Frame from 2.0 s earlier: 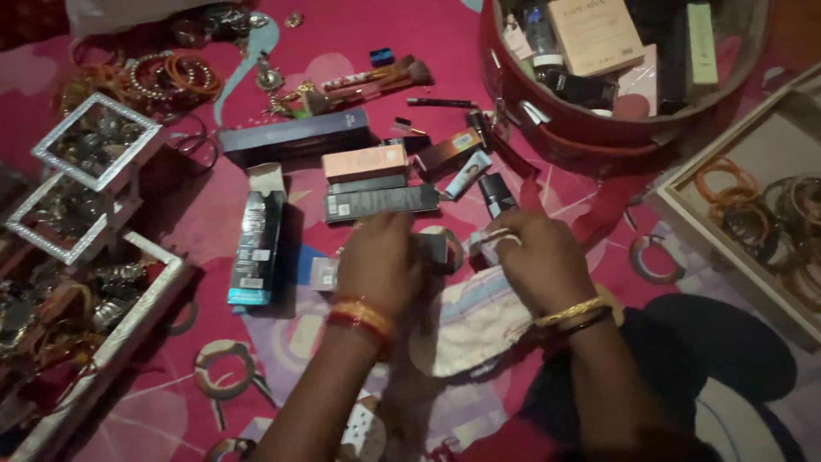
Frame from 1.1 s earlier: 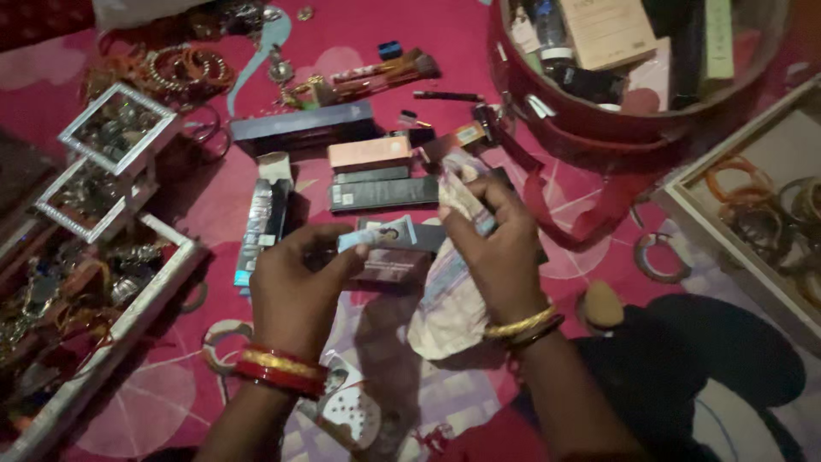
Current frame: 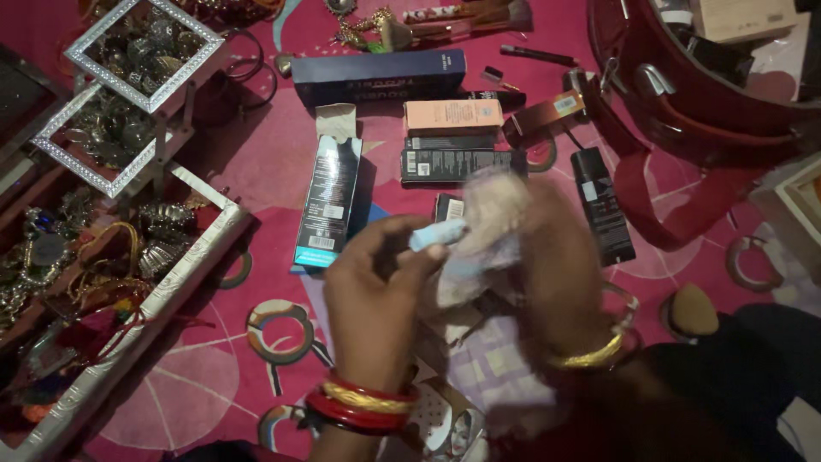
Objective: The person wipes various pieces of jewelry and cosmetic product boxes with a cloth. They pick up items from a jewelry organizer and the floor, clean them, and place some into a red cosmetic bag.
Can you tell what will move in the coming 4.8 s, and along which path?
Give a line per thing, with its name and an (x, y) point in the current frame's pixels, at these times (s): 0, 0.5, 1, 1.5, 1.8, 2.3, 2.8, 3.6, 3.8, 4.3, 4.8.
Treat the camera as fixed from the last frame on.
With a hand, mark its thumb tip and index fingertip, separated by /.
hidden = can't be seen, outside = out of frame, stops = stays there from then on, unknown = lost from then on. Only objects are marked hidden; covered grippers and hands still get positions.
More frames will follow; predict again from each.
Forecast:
white cloth with blue and purple stripes: (482, 237) (484, 304) (506, 240) (471, 291) (474, 295) (479, 306) (465, 250) (504, 287) (483, 286) (501, 298) (517, 312)
small light blue cream tube: (439, 234) (470, 251) (456, 219) (439, 230) (431, 219) (417, 227) (445, 280) (484, 236) (447, 230) (445, 241) (456, 249)
left hand: (432, 252)/(425, 225) (474, 260)/(467, 234) (435, 235)/(426, 212) (431, 242)/(435, 214) (407, 221)/(405, 186) (409, 231)/(363, 181) (437, 240)/(436, 236) (467, 246)/(445, 220) (425, 227)/(423, 232) (409, 231)/(417, 241) (420, 235)/(428, 241)
right hand: (518, 214)/(490, 210) (505, 211)/(506, 243) (566, 182)/(534, 166) (458, 259)/(457, 232) (463, 256)/(449, 247) (465, 275)/(466, 263) (464, 250)/(454, 191) (517, 189)/(491, 204) (487, 229)/(469, 213) (503, 272)/(479, 226) (522, 277)/(495, 253)

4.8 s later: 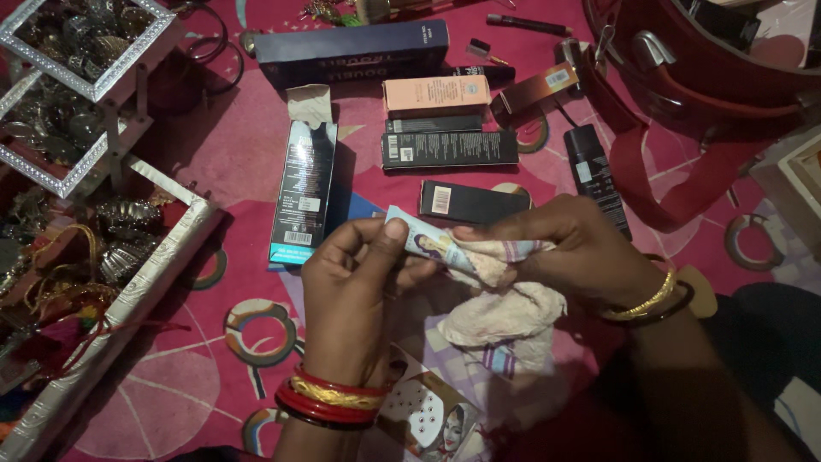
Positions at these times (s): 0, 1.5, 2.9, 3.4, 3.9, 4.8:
white cloth with blue and purple stripes: (500, 302) (511, 283) (482, 266) (497, 281) (535, 358) (535, 358)
small light blue cream tube: (428, 241) (482, 240) (398, 236) (425, 200) (592, 132) hidden
left hand: (392, 225)/(402, 231) (455, 267)/(466, 228) (364, 217)/(343, 237) (403, 217)/(380, 225) (637, 128)/(601, 131) (674, 161)/(682, 111)
right hand: (505, 266)/(476, 241) (546, 159)/(523, 189) (502, 203)/(491, 158) (516, 171)/(515, 177) (723, 134)/(666, 122) (810, 49)/outside

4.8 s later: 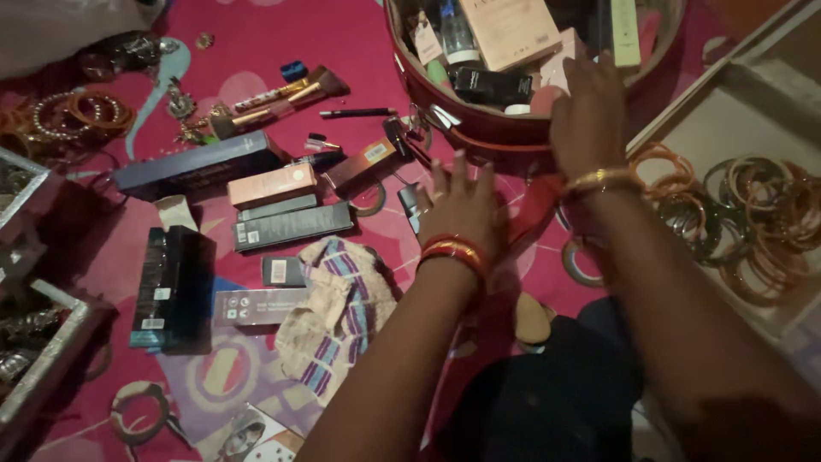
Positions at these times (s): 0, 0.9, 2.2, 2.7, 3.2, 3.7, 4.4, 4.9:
white cloth with blue and purple stripes: (333, 314) (309, 310) (166, 285) (211, 330) (155, 313) (135, 305) (36, 352) (107, 244)
black cosmetic tube: (414, 209) (414, 209) (146, 392) (126, 349) (104, 350) (58, 392) (62, 342) (90, 385)
left hand: (492, 201)/(485, 158) (402, 200)/(374, 174) (181, 409)/(197, 346) (127, 343)/(140, 317) (105, 344)/(97, 313) (103, 359)/(103, 329) (54, 337)/(87, 294) (114, 352)/(130, 290)
right hand: (563, 92)/(562, 65) (399, 287)/(390, 249) (228, 285)/(199, 252) (243, 276)/(229, 240) (216, 303)/(217, 253) (157, 324)/(159, 275) (103, 391)/(84, 337) (169, 265)/(167, 220)

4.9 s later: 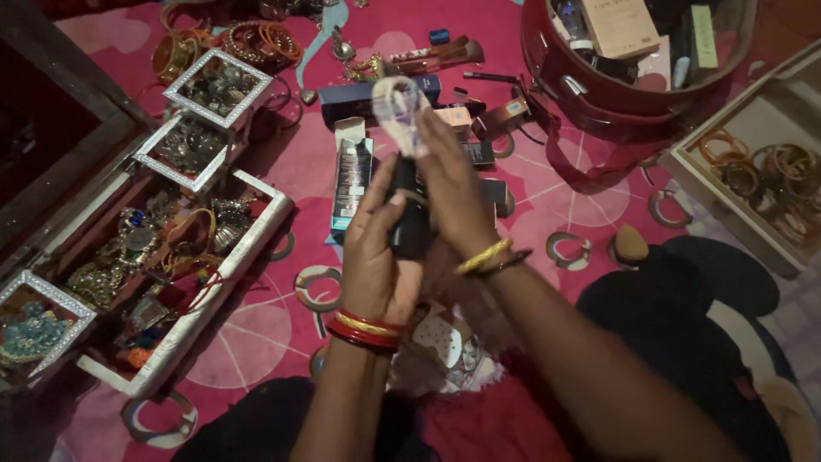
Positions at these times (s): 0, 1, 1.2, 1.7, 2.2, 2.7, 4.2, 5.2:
white cloth with blue and purple stripes: (402, 115) (370, 191) (412, 228) (446, 275) (375, 214) (352, 158) (343, 220) (439, 128)
black cosmetic tube: (410, 208) (371, 186) (363, 182) (376, 174) (357, 170) hidden (366, 166) (432, 207)
left hand: (398, 199)/(398, 159) (320, 194)/(368, 167) (351, 182)/(358, 168) (410, 190)/(399, 171) (357, 194)/(388, 172) (361, 202)/(389, 176) (279, 197)/(337, 176) (447, 225)/(429, 150)
right hand: (426, 145)/(417, 114) (397, 240)/(382, 196) (425, 241)/(423, 210) (434, 230)/(434, 211) (387, 261)/(364, 236) (373, 204)/(366, 166) (377, 250)/(358, 206) (446, 130)/(437, 124)

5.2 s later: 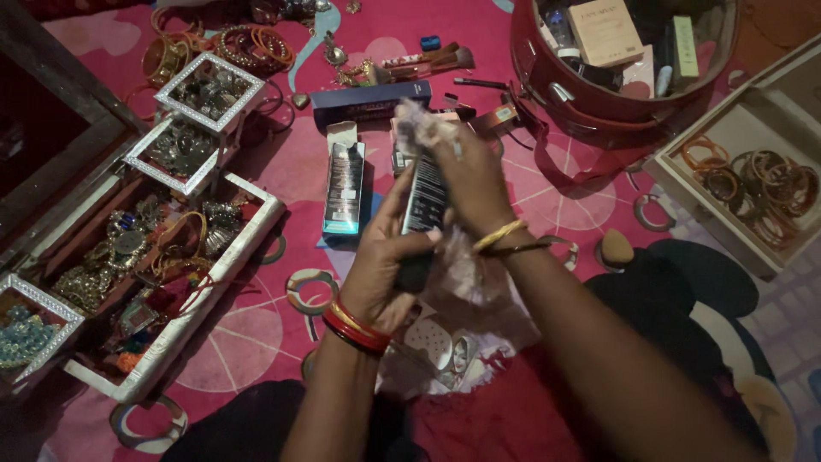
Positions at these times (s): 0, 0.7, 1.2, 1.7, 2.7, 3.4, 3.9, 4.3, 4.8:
white cloth with blue and purple stripes: (430, 139) (381, 195) (391, 181) (448, 171) (408, 246) (408, 246) (408, 246) (408, 246) (417, 244)
black cosmetic tube: (422, 218) (386, 246) (390, 242) (413, 222) (603, 82) (716, 26) (693, 36) (676, 57) (676, 57)
left hand: (437, 236)/(419, 161) (315, 188)/(380, 178) (382, 208)/(383, 175) (405, 208)/(405, 171) (599, 114)/(587, 110) (651, 127)/(641, 72) (642, 126)/(631, 77) (588, 148)/(582, 101) (397, 233)/(391, 197)
right hand: (436, 141)/(427, 135) (399, 224)/(389, 186) (412, 225)/(393, 180) (452, 164)/(434, 151) (627, 107)/(606, 93) (701, 58)/(715, 38) (682, 68)/(695, 41) (661, 106)/(663, 89) (465, 244)/(454, 201)

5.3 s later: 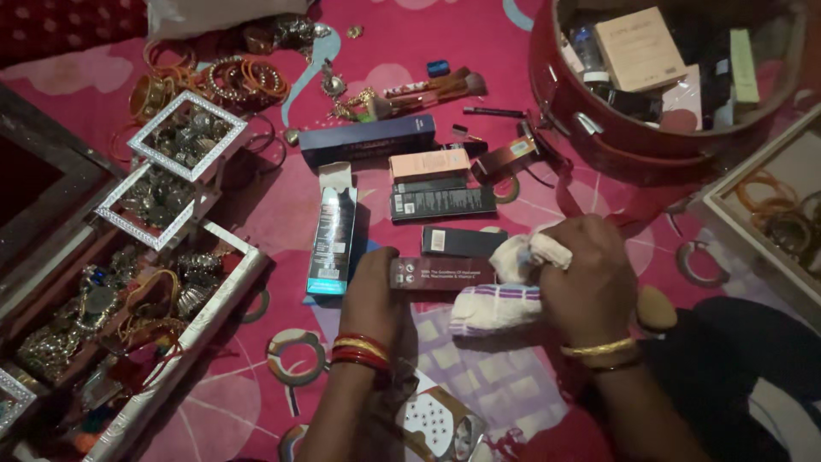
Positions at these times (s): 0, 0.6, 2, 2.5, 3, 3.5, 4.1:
white cloth with blue and purple stripes: (507, 285) (476, 261) (472, 280) (465, 287) (474, 283) (456, 293) (449, 292)
maroon cosmetic box: (443, 275) (407, 303) (393, 308) (391, 299) (405, 308) (390, 319) (388, 321)
left hand: (399, 282)/(395, 252) (390, 334)/(360, 301) (396, 326)/(373, 286) (399, 320)/(377, 291) (372, 289)/(379, 295) (344, 291)/(384, 297) (336, 295)/(378, 302)
right hand: (553, 267)/(546, 248) (487, 268)/(481, 245) (435, 305)/(438, 269) (427, 299)/(437, 265) (460, 293)/(452, 299) (416, 318)/(424, 272) (419, 313)/(426, 267)

